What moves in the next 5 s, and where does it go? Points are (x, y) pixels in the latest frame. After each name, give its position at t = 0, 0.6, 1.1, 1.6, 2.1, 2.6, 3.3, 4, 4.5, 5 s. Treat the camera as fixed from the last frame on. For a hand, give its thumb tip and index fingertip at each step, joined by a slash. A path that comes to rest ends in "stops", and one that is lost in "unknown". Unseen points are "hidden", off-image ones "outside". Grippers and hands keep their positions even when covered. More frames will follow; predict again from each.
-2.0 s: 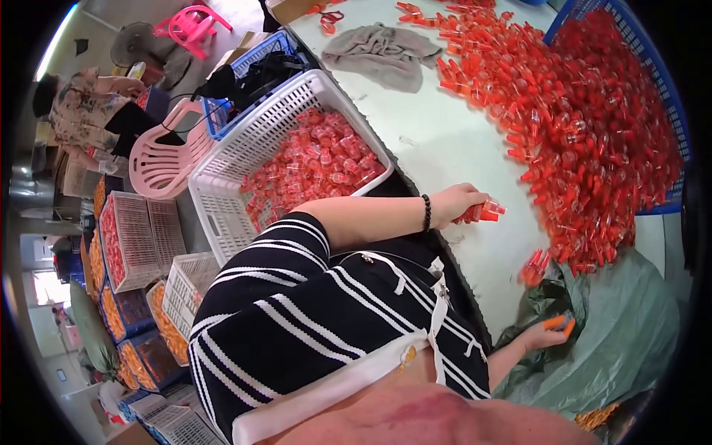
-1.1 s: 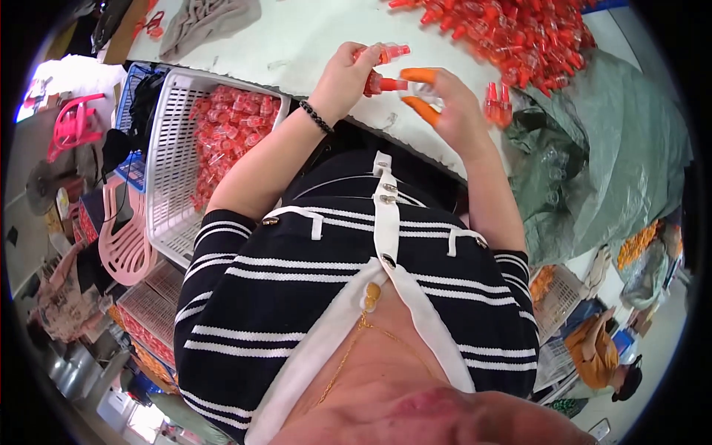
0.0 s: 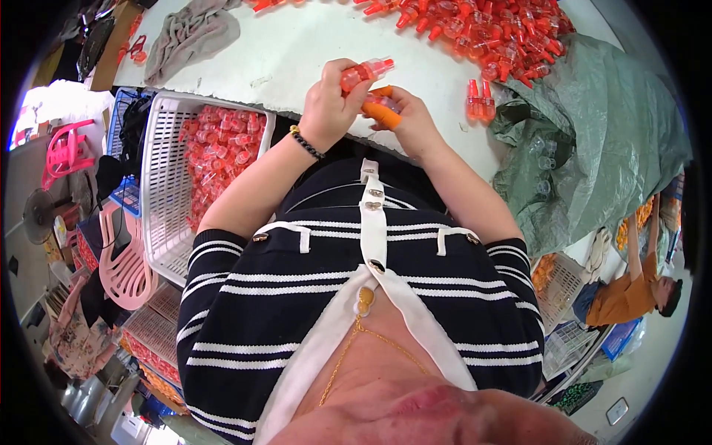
red spray bottle: hidden hidden (413, 76) (391, 81) (389, 81) (372, 76) (362, 88) (350, 101) hidden hidden
clear plastic cap: hidden hidden (446, 67) (434, 78) (410, 82) (380, 79) (363, 91) (345, 105) hidden hidden
red spray bottle: hidden hidden (411, 48) (411, 48) (411, 48) (411, 48) (415, 54) (386, 81) (388, 88) hidden
clear plastic cap: hidden hidden hidden hidden hidden hidden (542, 133) (419, 78) (406, 88) hidden
left hand: (363, 82)/(353, 67) (256, 116)/(242, 96) (409, 92)/(403, 59) (386, 69)/(394, 70) (385, 82)/(391, 76) (371, 56)/(383, 62) (412, 59)/(408, 44) (385, 67)/(389, 84) (393, 95)/(393, 76) (247, 135)/(244, 109)
right hand: (365, 109)/(368, 97) (449, 32)/(460, 20) (429, 63)/(443, 48) (424, 87)/(428, 62) (403, 92)/(401, 73) (461, 101)/(463, 90) (524, 125)/(538, 115) (416, 93)/(415, 67) (406, 95)/(401, 81) (469, 97)/(491, 85)

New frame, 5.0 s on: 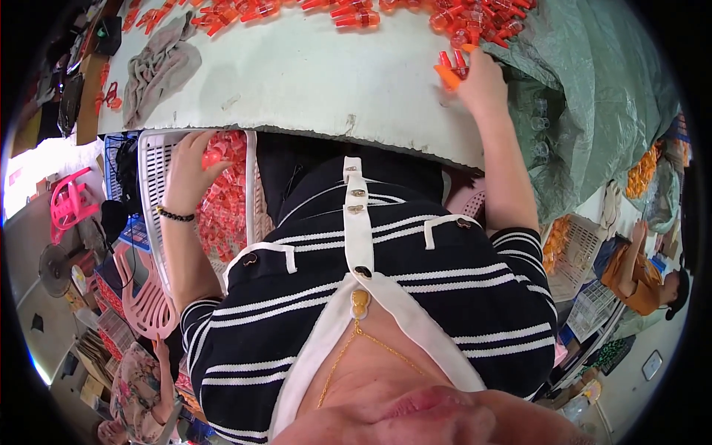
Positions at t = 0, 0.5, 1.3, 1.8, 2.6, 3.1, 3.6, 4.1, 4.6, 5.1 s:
red spray bottle: (448, 70) (366, 87) (348, 66) (359, 75) (343, 83) (334, 64) (330, 67) (287, 83) (230, 113) hidden
red spray bottle: (462, 66) (422, 72) (337, 94) (347, 105) (346, 124) (325, 89) (339, 91) (313, 106) (257, 128) hidden
clear plastic cap: hidden hidden hidden (391, 67) (360, 82) (340, 56) (346, 57) (302, 61) (243, 91) hidden
clear plastic cap: hidden hidden hidden hidden hidden hidden (377, 88) (329, 94) (284, 103) hidden
left hand: (227, 157)/(219, 133) (360, 73)/(385, 81) (327, 61)/(344, 68) (348, 67)/(357, 77) (350, 85)/(346, 76) (312, 62)/(330, 67) (332, 61)/(330, 69) (301, 82)/(276, 72) (245, 110)/(229, 107) (259, 183)/(238, 182)
right hand: (443, 70)/(465, 54) (357, 96)/(361, 59) (446, 56)/(444, 44) (391, 71)/(381, 48) (372, 85)/(366, 68) (538, 101)/(549, 98) (377, 94)/(368, 68) (326, 86)/(322, 82) (278, 111)/(267, 97) unknown

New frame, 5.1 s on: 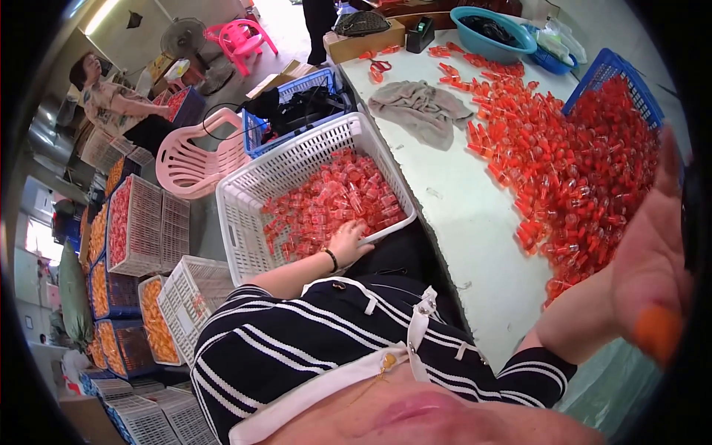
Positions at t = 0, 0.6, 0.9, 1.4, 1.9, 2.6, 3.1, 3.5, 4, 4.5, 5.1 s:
red spray bottle: hidden hidden hidden hidden hidden hidden hidden hidden (524, 281) (524, 281) (500, 268)
left hand: (367, 241)/(357, 223) (362, 249)/(361, 240) (364, 244)/(363, 236) (368, 245)/(364, 236) (371, 247)/(366, 236) (409, 227)/(411, 204) (482, 189)/(489, 165) (499, 212)/(504, 181) (488, 277)/(509, 266) (495, 279)/(515, 267) (489, 263)/(501, 248)

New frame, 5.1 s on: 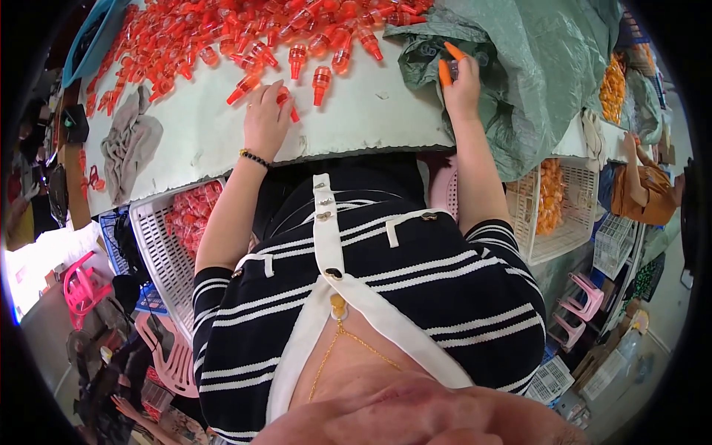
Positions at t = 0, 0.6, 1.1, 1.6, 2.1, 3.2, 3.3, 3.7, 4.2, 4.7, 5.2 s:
red spray bottle: (286, 105) (285, 109) (315, 102) (276, 135) hidden (247, 124) (246, 124) (244, 123) (241, 123) (226, 173) hidden
red spray bottle: (322, 82) (322, 82) (317, 69) (288, 99) (280, 109) (240, 96) (242, 94) (239, 96) (229, 97) (217, 143) hidden
clear plastic cap: (454, 69) (446, 60) (369, 70) (308, 93) (303, 97) (258, 78) (258, 77) (254, 79) (248, 76) (234, 130) hidden
clear plastic cap: hidden hidden hidden (331, 98) (321, 113) (287, 101) (277, 103) (275, 102) (277, 105) (252, 163) hidden
left hand: (292, 102)/(281, 82) (295, 93)/(286, 94) (330, 76)/(316, 68) (276, 87)/(286, 89) (286, 107)/(271, 96) (235, 92)/(242, 91) (234, 92)/(244, 92) (230, 94)/(244, 92) (239, 96)/(230, 94) (220, 143)/(216, 139) (241, 102)/(225, 87)
right hand: (440, 64)/(451, 50) (428, 57)/(434, 52) (371, 77)/(370, 58) (306, 103)/(300, 79) (303, 95)/(296, 92) (279, 121)/(265, 95) (277, 122)/(264, 97) (278, 115)/(265, 96) (267, 107)/(268, 103) (275, 120)/(268, 116) (303, 70)/(294, 68)

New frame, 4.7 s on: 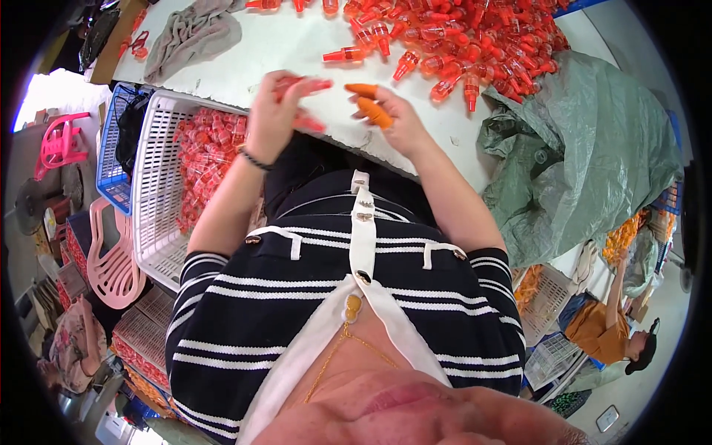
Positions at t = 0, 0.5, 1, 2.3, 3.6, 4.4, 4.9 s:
red spray bottle: (348, 55) (348, 55) (396, 112) (364, 114) (374, 116) (368, 109) (370, 107)
red spray bottle: (406, 65) (404, 71) (396, 88) (374, 99) (382, 92) (375, 87) (361, 80)
clear plastic cap: hidden hidden hidden hidden (397, 93) (387, 85) (379, 78)
clear plastic cap: hidden hidden hidden hidden (407, 123) (387, 107) (382, 106)
left hand: (300, 88)/(295, 82) (338, 65)/(333, 42) (387, 90)/(395, 88) (362, 86)/(372, 100) (373, 85)/(377, 85) (363, 75)/(368, 85) (364, 81)/(357, 77)
right hand: (363, 102)/(356, 94) (406, 75)/(400, 68) (418, 100)/(423, 90) (505, 127)/(508, 113) (400, 104)/(396, 95) (379, 108)/(393, 90) (373, 113)/(379, 100)

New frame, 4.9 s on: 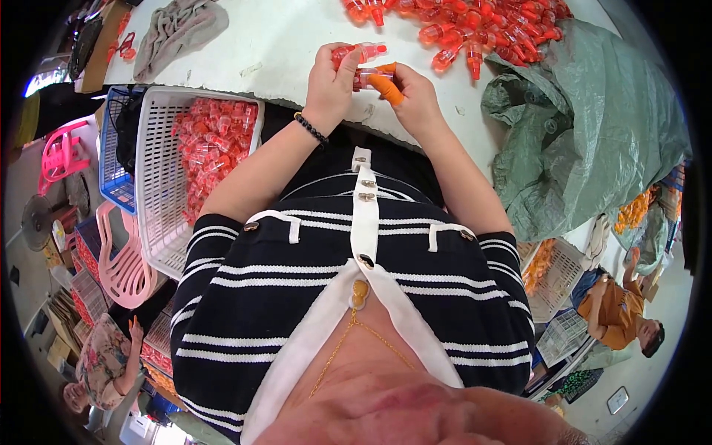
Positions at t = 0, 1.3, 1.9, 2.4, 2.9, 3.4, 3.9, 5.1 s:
red spray bottle: hidden hidden (378, 71) (373, 73) (385, 76) (378, 81) (386, 82) (361, 68)
red spray bottle: hidden hidden (368, 88) (362, 94) (373, 96) (362, 100) (371, 106) (364, 87)
clear plastic cap: hidden hidden hidden hidden hidden (417, 82) (402, 83) (373, 62)
clear plastic cap: hidden hidden hidden hidden hidden (463, 72) (463, 72) (389, 81)
left hand: (357, 53)/(350, 50) (361, 20)/(354, 5) (370, 62)/(378, 68) (362, 64)/(371, 76) (375, 69)/(383, 80) (373, 64)/(380, 77) (378, 70)/(377, 78) (356, 50)/(368, 63)
right hand: (370, 86)/(375, 72) (481, 68)/(487, 60) (457, 85)/(460, 68) (519, 90)/(527, 83) (464, 87)/(478, 80) (409, 96)/(416, 67) (391, 90)/(394, 74) (387, 91)/(390, 69)

